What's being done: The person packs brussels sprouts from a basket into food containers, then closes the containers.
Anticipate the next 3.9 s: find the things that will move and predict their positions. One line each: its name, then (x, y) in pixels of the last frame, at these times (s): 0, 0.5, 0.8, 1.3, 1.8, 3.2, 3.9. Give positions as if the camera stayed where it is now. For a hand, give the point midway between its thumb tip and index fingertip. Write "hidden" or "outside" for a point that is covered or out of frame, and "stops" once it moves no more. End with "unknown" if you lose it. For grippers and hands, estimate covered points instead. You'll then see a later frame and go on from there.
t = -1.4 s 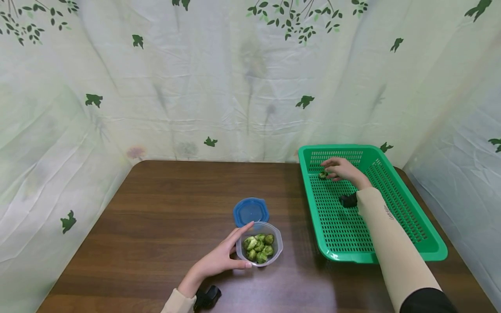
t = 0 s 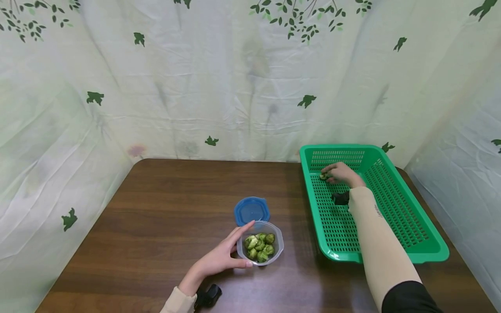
light green brussels sprout: (323, 177) (325, 176) (328, 174) (329, 175) (327, 182) (294, 208) (270, 233)
right hand: (318, 172) (320, 171) (321, 171) (322, 172) (320, 178) (287, 206) (264, 230)

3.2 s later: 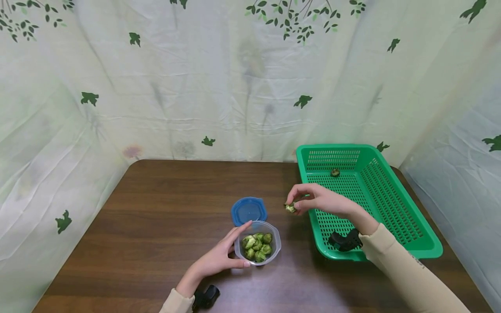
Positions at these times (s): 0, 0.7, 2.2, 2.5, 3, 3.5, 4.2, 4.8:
light green brussels sprout: (290, 208) (267, 233) (259, 242) hidden hidden hidden hidden hidden
right hand: (284, 205) (261, 230) (253, 237) (262, 224) (282, 197) (294, 184) (307, 166) (317, 160)

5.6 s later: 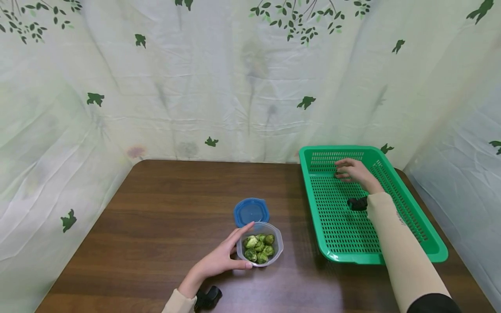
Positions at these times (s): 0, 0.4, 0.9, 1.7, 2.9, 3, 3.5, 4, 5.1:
dark green brussels sprout: (337, 174) (337, 174) (337, 174) (337, 175) (338, 171) (338, 170) (334, 169) (330, 172) (312, 196)
right hand: (329, 166) (333, 168) (332, 169) (329, 172) (329, 168) (328, 168) (325, 167) (321, 169) (304, 194)

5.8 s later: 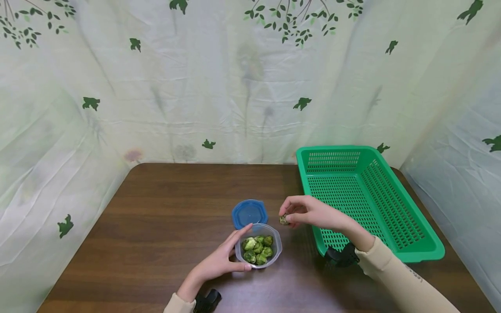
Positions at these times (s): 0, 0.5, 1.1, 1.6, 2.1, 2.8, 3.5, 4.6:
dark green brussels sprout: (284, 220) (269, 238) (268, 250) stops
left hand: (245, 243) (245, 243) (245, 243) (245, 243) (241, 236) (230, 212) (230, 209) (229, 201)
right hand: (276, 218) (262, 234) (261, 244) (260, 234) (257, 221) (260, 208) (257, 207) (260, 203)

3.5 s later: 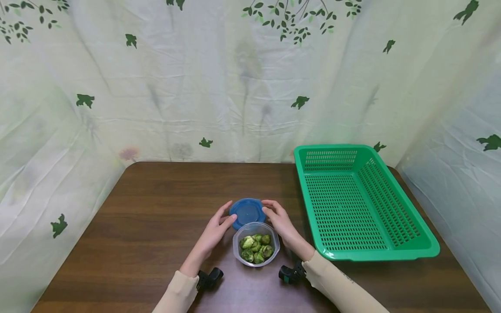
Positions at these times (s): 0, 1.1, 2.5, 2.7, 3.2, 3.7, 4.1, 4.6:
blue plastic lid: (247, 214) (250, 205) (256, 225) (255, 231) (256, 240) stops
left hand: (227, 208) (226, 199) (233, 224) (233, 228) (234, 238) (235, 240) (236, 240) (240, 240)
right hand: (255, 205) (258, 202) (264, 215) (264, 219) (263, 225) (262, 230) stops

